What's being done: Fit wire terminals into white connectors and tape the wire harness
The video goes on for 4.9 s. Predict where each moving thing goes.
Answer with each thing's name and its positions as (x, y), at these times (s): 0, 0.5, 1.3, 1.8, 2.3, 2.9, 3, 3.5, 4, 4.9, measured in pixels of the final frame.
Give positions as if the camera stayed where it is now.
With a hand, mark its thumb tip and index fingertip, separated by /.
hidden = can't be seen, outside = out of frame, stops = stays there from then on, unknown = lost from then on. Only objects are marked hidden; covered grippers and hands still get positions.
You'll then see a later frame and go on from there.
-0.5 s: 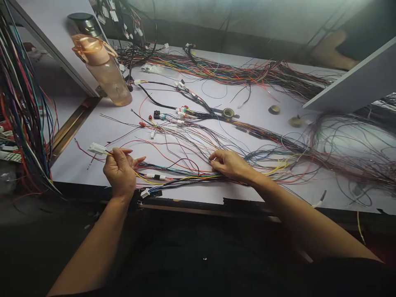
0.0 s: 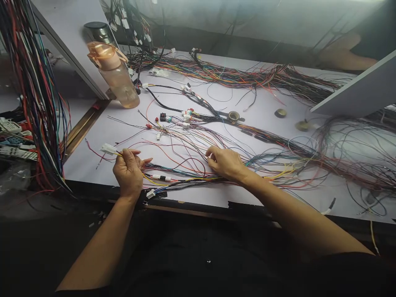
white connector with yellow wires: (109, 149) (109, 150) (107, 149) (103, 151) (143, 146) (136, 133) (122, 135) (144, 130) (120, 123) (76, 128)
thin black wire: hidden hidden hidden hidden hidden hidden (206, 163) (214, 154) (209, 152) (190, 152)
left hand: (150, 154)/(161, 158) (150, 154)/(161, 158) (149, 155)/(161, 158) (150, 156)/(161, 159) (180, 155)/(188, 151) (176, 142)/(186, 141) (169, 142)/(181, 139) (181, 140)/(187, 138) (164, 130)/(176, 133) (141, 130)/(159, 129)
right hand: (233, 164)/(231, 162) (227, 162)/(225, 159) (226, 160)/(222, 156) (204, 154)/(211, 145) (201, 152)/(196, 153) (212, 155)/(198, 152) (207, 135)/(198, 129) (217, 105)/(211, 101) (226, 109)/(222, 109) (193, 121)/(203, 136)

